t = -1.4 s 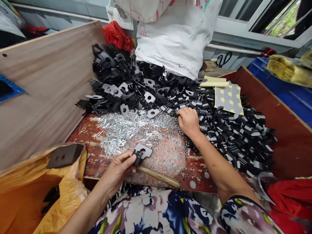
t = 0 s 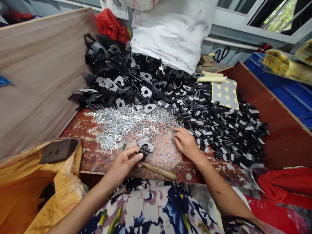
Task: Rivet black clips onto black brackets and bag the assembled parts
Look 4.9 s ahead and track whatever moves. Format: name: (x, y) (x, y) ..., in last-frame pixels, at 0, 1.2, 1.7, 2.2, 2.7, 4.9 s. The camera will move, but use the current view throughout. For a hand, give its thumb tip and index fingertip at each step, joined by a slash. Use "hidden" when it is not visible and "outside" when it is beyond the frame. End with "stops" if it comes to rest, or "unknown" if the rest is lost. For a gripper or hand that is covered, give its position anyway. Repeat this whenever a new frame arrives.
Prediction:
black bracket with round hole: (145, 148) (138, 144) (132, 143) (133, 142) (125, 150) hidden
small black clip: (144, 151) (130, 150) (128, 151) (130, 152) (122, 154) hidden
silver rivet pin: hidden (159, 133) (131, 145) (131, 148) (126, 155) hidden
left hand: (146, 154)/(143, 158) (129, 142)/(132, 146) (128, 141)/(131, 144) (128, 142)/(132, 144) (121, 156)/(121, 154) (74, 170)/(79, 166)
right hand: (174, 137)/(173, 139) (164, 135)/(160, 137) (136, 143)/(136, 146) (136, 145)/(135, 149) (128, 154)/(127, 158) (152, 109)/(147, 104)

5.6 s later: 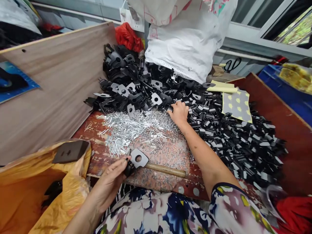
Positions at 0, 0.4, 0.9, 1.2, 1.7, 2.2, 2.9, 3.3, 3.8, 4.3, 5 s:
wooden-handled hammer: (157, 168) (157, 168) (157, 168) (157, 168) (157, 168) (157, 168) (157, 168) (157, 168) hidden hidden (148, 167)
black bracket with round hole: (136, 160) (147, 155) (149, 156) (148, 156) (144, 157) (150, 154) (144, 157) (135, 155) (132, 153) (127, 157) (106, 183)
small black clip: (171, 109) (163, 131) (150, 160) (147, 162) (144, 162) (151, 162) (138, 161) (129, 160) (132, 163) (128, 166) hidden
silver rivet pin: hidden hidden hidden hidden hidden hidden hidden (149, 153) (130, 161) (130, 164) hidden
left hand: (127, 161)/(131, 157) (145, 161)/(145, 159) (151, 161)/(153, 163) (149, 165)/(151, 167) (146, 165)/(145, 169) (157, 167)/(154, 172) (142, 158)/(136, 167) (128, 150)/(133, 156) (128, 152)/(134, 155) (129, 156)/(132, 160) (110, 175)/(117, 179)
right hand: (169, 109)/(171, 107) (164, 130)/(159, 130) (156, 156)/(144, 151) (152, 162)/(142, 157) (173, 140)/(172, 142) (165, 158)/(164, 160) (168, 138)/(167, 140) (155, 151)/(153, 153) (137, 160)/(133, 165) (135, 162)/(134, 168) (153, 173)/(149, 167)

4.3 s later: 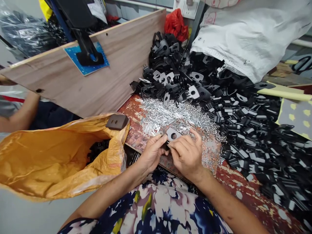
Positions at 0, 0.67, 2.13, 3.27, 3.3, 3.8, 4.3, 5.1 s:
wooden-handled hammer: hidden (174, 154) (181, 159) stops
black bracket with round hole: (172, 136) (146, 153) hidden hidden hidden hidden hidden hidden
black bracket with round hole: (194, 92) (194, 92) (194, 92) (166, 143) (166, 143) (165, 147) (172, 148) (189, 147)
small black clip: hidden hidden hidden hidden hidden (237, 115) (223, 127) (192, 152)
left hand: (169, 137)/(168, 142) (144, 149)/(148, 155) unknown
right hand: (173, 144)/(171, 149) (182, 160)/(178, 154) (195, 106)/(191, 102) (232, 111)/(224, 107) (233, 111)/(224, 108) (239, 118)/(231, 114) (207, 159)/(199, 149) (197, 149)/(191, 145)

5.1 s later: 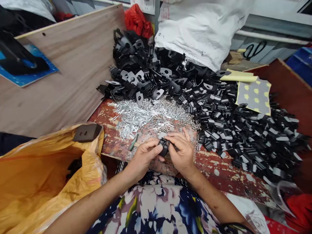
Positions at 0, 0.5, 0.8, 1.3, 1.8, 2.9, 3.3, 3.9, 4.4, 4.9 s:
wooden-handled hammer: (157, 158) (157, 158) (157, 158) (157, 158) (157, 158) (157, 158) (157, 158) (157, 158) (157, 158) (156, 151)
black bracket with round hole: (164, 142) (159, 141) (152, 135) (159, 140) (159, 151) (154, 141) (144, 137) (144, 134) (138, 141) (123, 158)
small black clip: (164, 147) (160, 147) (151, 143) (157, 148) (154, 156) (149, 147) (138, 144) (140, 144) (134, 145) hidden
left hand: (165, 146)/(167, 150) (161, 148)/(160, 155) (154, 146)/(153, 148) (165, 151)/(158, 158) (159, 146)/(158, 155) (152, 145)/(146, 154) (139, 139)/(138, 146) (139, 135)/(142, 139) (134, 151)/(134, 146) (122, 155)/(126, 159)
right hand: (170, 142)/(162, 140) (164, 149)/(157, 145) (177, 124)/(176, 121) (167, 148)/(161, 148) (168, 145)/(162, 146) (171, 117)/(168, 120) (173, 116)/(169, 116) (146, 139)/(144, 142) (143, 145)/(141, 150) (163, 156)/(161, 152)

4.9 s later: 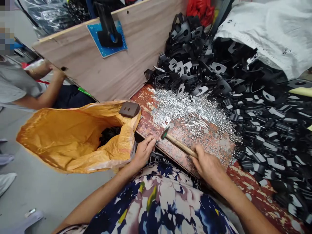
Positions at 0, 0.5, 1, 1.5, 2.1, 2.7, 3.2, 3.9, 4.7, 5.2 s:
wooden-handled hammer: (184, 148) (183, 150) (185, 149) (190, 158) stops
black bracket with round hole: (156, 142) (155, 142) (148, 140) hidden hidden hidden hidden hidden hidden hidden
black bracket with round hole: hidden hidden hidden (227, 85) (199, 146) (190, 141) (204, 137) (191, 142) (180, 130) (186, 137)
small black clip: hidden hidden hidden hidden hidden (236, 115) (204, 142) (191, 148) (178, 139) (183, 142)
left hand: (156, 139)/(157, 144) (153, 137)/(152, 146) (145, 135)/(147, 138) (145, 131)/(146, 132) (193, 135)/(193, 138) (186, 142)/(182, 142) (208, 143)/(205, 145) (194, 147)/(192, 152) (182, 145)/(181, 145) (185, 145)/(179, 149)
right hand: (193, 156)/(191, 151) (192, 162)/(187, 147) (190, 156)/(185, 147) (233, 91)/(232, 87) (216, 135)/(209, 133) (243, 118)/(237, 115) (209, 139)/(202, 135) (195, 147)/(187, 141) (188, 141)/(180, 135) (209, 129)/(200, 128)

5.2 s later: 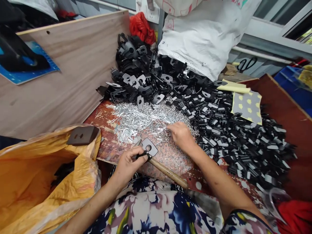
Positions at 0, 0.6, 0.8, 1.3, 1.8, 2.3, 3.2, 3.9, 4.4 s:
wooden-handled hammer: (161, 168) (161, 168) (161, 168) (161, 168) (161, 168) (161, 168) (153, 158) (155, 161) (156, 162)
black bracket with round hole: (148, 149) (148, 146) (144, 146) (145, 147) (142, 147) (140, 142) (122, 163) (121, 164) (117, 166)
small black clip: (145, 155) (142, 153) (138, 152) (139, 152) (133, 152) (136, 152) hidden hidden hidden
silver rivet pin: hidden hidden hidden hidden (166, 142) (136, 148) hidden hidden hidden
left hand: (148, 157)/(143, 163) (143, 149)/(140, 155) (139, 148)/(136, 155) (141, 149)/(137, 155) (131, 143)/(135, 149) (134, 143)/(137, 146) (116, 165)/(123, 165) (118, 161)/(118, 172) (113, 161)/(119, 166)
right hand: (169, 132)/(162, 134) (170, 131)/(170, 129) (174, 134)/(173, 133) (179, 144)/(176, 143) (170, 145)/(168, 145) (142, 149)/(138, 153) (157, 163)/(157, 160) (158, 168)/(146, 155) (156, 163)/(150, 154)

